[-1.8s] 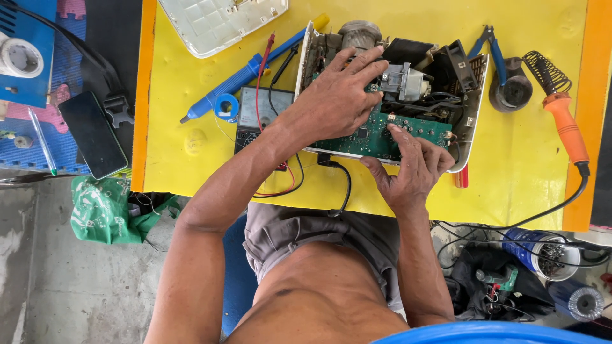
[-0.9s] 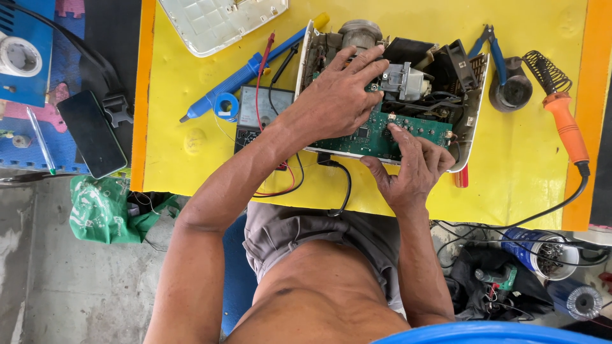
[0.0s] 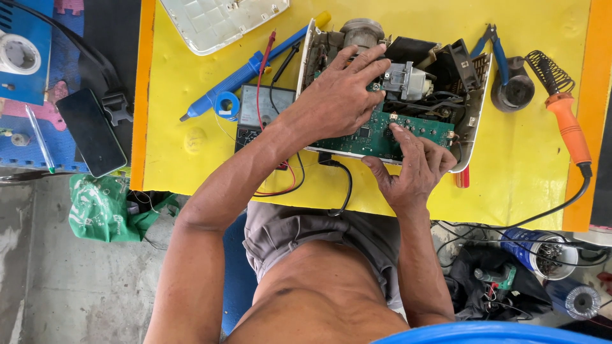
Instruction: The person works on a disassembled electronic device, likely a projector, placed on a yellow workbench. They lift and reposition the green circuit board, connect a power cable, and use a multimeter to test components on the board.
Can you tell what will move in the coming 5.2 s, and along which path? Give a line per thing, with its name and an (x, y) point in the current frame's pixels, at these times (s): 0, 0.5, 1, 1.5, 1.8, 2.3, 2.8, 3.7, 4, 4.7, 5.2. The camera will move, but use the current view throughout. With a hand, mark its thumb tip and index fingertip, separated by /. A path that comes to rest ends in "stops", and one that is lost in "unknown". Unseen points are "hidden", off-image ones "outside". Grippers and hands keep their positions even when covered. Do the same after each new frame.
right hand: (364, 158)/(395, 130) (350, 165)/(388, 135) (340, 159)/(381, 123) (342, 165)/(371, 133) (346, 163)/(366, 135) (346, 163)/(368, 135) (338, 155)/(368, 125) (338, 154)/(369, 125) (339, 163)/(371, 138) (344, 161)/(369, 140) (343, 161)/(369, 141)

